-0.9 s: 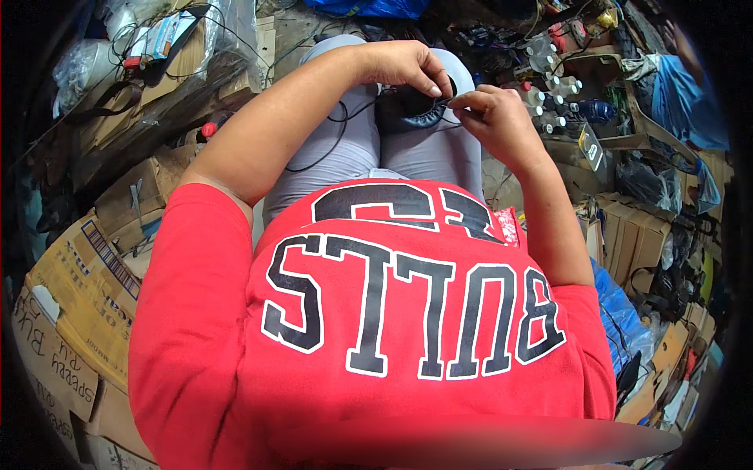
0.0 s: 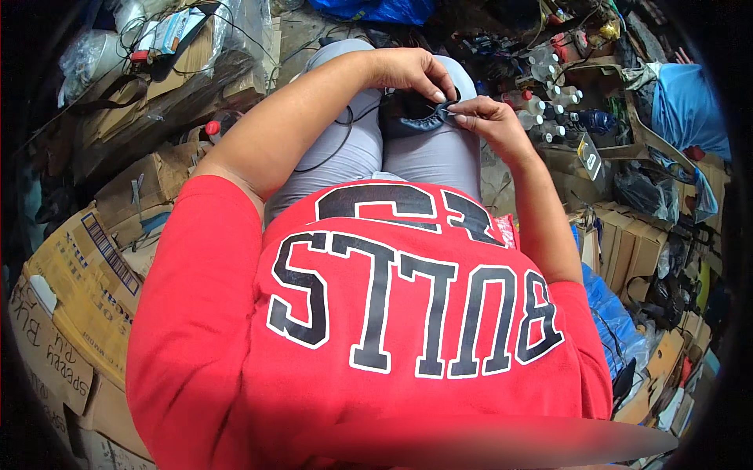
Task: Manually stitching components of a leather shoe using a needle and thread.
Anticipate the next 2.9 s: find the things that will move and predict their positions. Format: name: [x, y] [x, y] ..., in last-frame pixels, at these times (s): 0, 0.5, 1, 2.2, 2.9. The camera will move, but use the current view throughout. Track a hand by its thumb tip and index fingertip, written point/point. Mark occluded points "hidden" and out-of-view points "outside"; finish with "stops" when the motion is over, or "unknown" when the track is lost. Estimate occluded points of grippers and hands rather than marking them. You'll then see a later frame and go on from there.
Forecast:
needle with black thread: [369, 109] [370, 110] [412, 111] [428, 106] [430, 108]
left hand: [442, 105]/[452, 101] [442, 106]/[452, 100] [394, 105]/[412, 102] [413, 105]/[429, 101] [422, 101]/[424, 93]

